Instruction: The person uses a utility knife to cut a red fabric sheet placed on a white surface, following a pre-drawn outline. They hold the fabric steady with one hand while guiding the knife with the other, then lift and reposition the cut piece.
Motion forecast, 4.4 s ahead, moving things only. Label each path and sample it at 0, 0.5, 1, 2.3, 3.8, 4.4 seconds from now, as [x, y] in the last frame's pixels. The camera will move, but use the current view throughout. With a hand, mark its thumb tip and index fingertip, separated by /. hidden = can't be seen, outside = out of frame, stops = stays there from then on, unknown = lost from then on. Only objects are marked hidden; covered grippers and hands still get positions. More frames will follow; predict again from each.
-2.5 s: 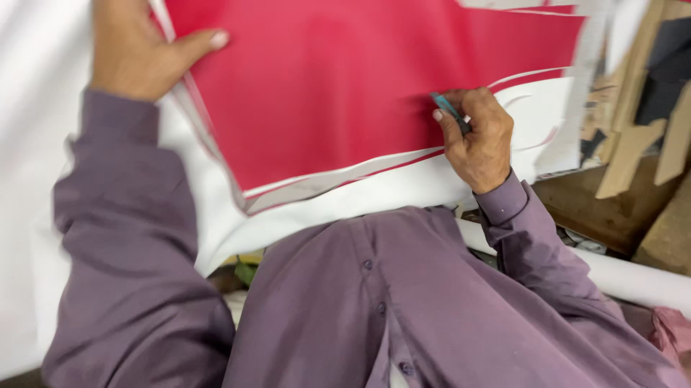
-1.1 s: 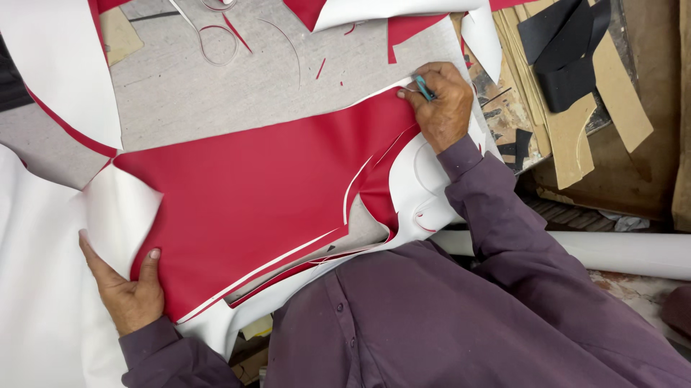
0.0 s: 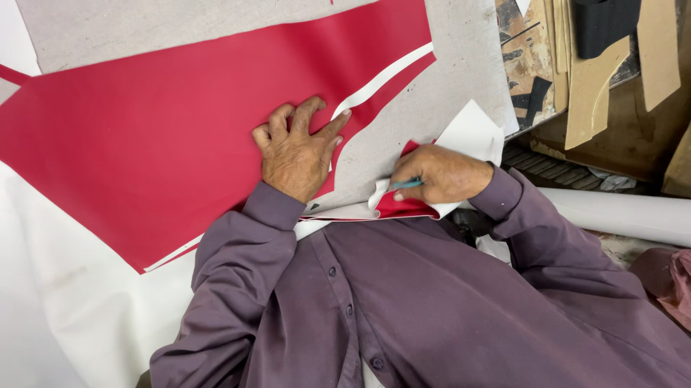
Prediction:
teal utility knife: [408, 185] [429, 16] [462, 5] outside outside outside
wide red pattern panel with white back: [184, 140] [204, 132] [196, 131] outside outside outside
stack of cut red-and-white panels: [373, 95] [373, 95] [373, 95] [245, 142] hidden hidden
large white sheet with red reverse: [70, 296] outside stops
left hand: [338, 141]/[345, 116] [117, 167]/[36, 168] [63, 175]/[39, 172] [218, 184]/[226, 162] unknown
right hand: [396, 194]/[393, 187] [404, 22]/outside outside outside outside outside

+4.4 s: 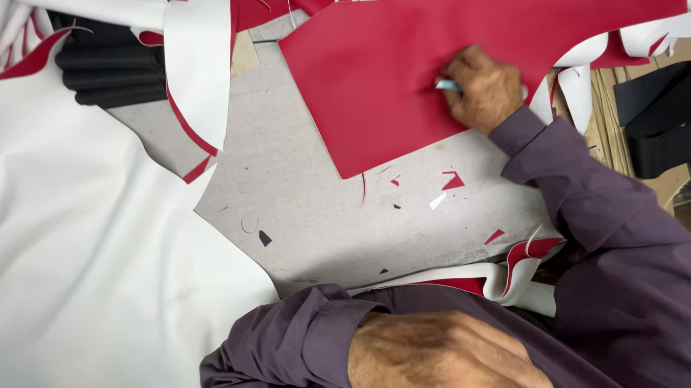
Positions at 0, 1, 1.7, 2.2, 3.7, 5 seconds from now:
teal utility knife: [448, 85] [477, 87] stops
wide red pattern panel with white back: [421, 70] [446, 193] stops
large white sheet with red reverse: [103, 242] [75, 268] [326, 291] [347, 246] [323, 218] [310, 215]
left hand: [467, 378]/outside [285, 337]/[274, 304] [197, 327]/[177, 319] unknown
right hand: [443, 81]/[446, 62] [502, 295]/[483, 268] [631, 204]/[596, 202] [484, 169]/[501, 135] [505, 255]/[534, 235] [635, 228]/[638, 222]

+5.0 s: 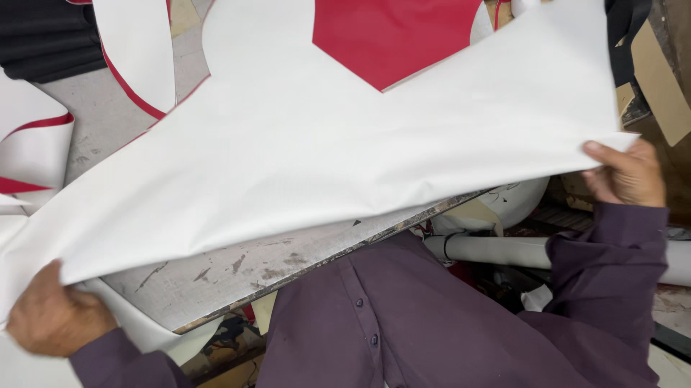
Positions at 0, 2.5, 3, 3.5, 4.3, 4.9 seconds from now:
wide red pattern panel with white back: [394, 34] [356, 1] [365, 27] [375, 56] [281, 204] outside
large white sheet with red reverse: [270, 162] [228, 156] stops
left hand: [60, 293]/[59, 268] [319, 205]/[264, 160] [323, 210]/[265, 161] [270, 211]/[242, 176] [263, 210]/[271, 187] outside
right hand: [587, 139]/[590, 133] outside unknown

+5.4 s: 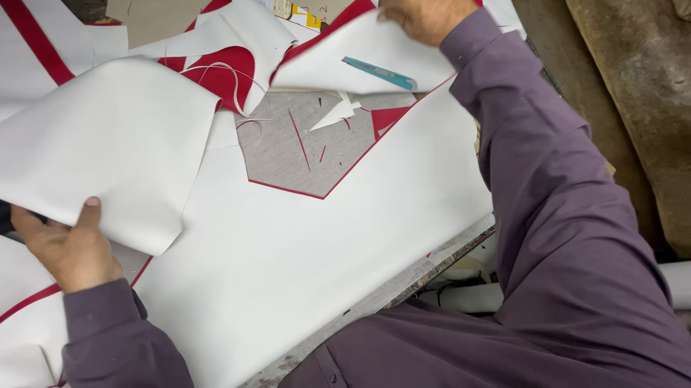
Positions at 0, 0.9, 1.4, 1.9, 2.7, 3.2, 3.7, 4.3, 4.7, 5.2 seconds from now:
wide red pattern panel with white back: [113, 145] [114, 238] stops
narrow red pattern panel with curved cutout: [328, 148] [298, 287] [276, 256] [288, 248] [272, 279] [268, 277] [282, 273] [285, 280] [277, 278] [284, 278]
left hand: [96, 202]/[26, 182] [247, 283]/[263, 243] [148, 295]/[144, 299] [190, 302]/[186, 298] [173, 368]/[159, 363] outside/[163, 373] [198, 381]/[179, 366] [197, 383]/[180, 371] [198, 381]/[184, 373] [269, 347]/[261, 335]

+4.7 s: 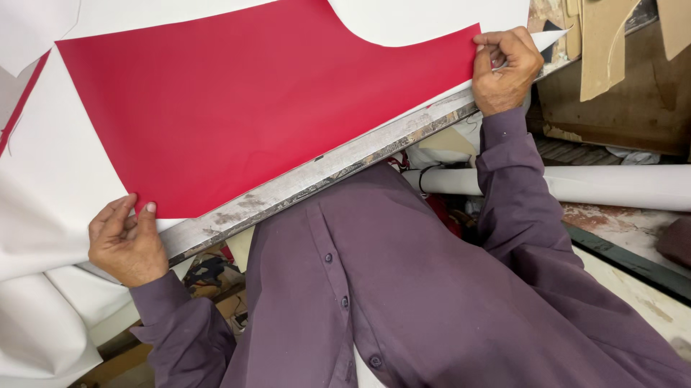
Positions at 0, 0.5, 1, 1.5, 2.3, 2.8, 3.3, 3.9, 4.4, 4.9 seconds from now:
narrow red pattern panel with curved cutout: [238, 102] [242, 97] [246, 103] [253, 103] [250, 100] [249, 102] [249, 103] [249, 101] [260, 93] [262, 96]
left hand: [153, 207]/[133, 196] [227, 180]/[216, 164] [317, 166]/[328, 148] [337, 84]/[328, 44] [360, 106]/[331, 33] [365, 120]/[341, 36] [366, 125]/[346, 42] [368, 143]/[357, 54] [369, 139]/[356, 62] [365, 140]/[387, 120]
right hand: [486, 39]/[476, 33] [472, 62]/[462, 58] [361, 143]/[358, 139] [358, 140]/[357, 136] outside [318, 5]/outside outside [335, 16]/outside [455, 87]/[467, 68] [477, 70]/[483, 67]

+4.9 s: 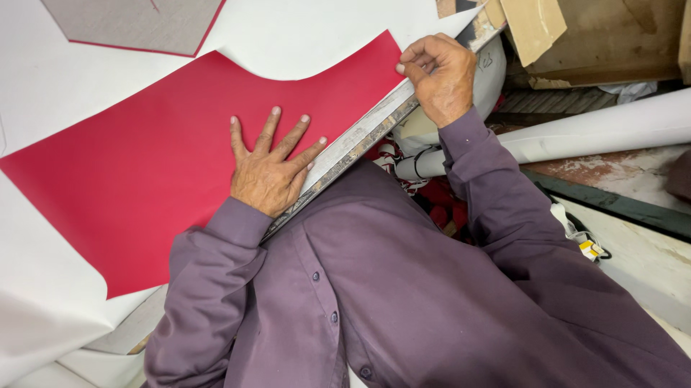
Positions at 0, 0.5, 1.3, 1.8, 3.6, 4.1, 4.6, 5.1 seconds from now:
narrow red pattern panel with curved cutout: [189, 156] [190, 156] [191, 154] [203, 140] [208, 136] [201, 156] [203, 162] [203, 153]
left hand: [309, 166]/[324, 140] [314, 162]/[325, 140] [322, 154]/[246, 81] [243, 160]/[159, 117] unknown
right hand: [402, 63]/[406, 60] [337, 133]/[338, 126] [268, 70]/[234, 58] [246, 105]/[222, 55] [252, 93]/[234, 50] [258, 92]/[243, 50] [233, 213]/[213, 226] [227, 231]/[208, 239]

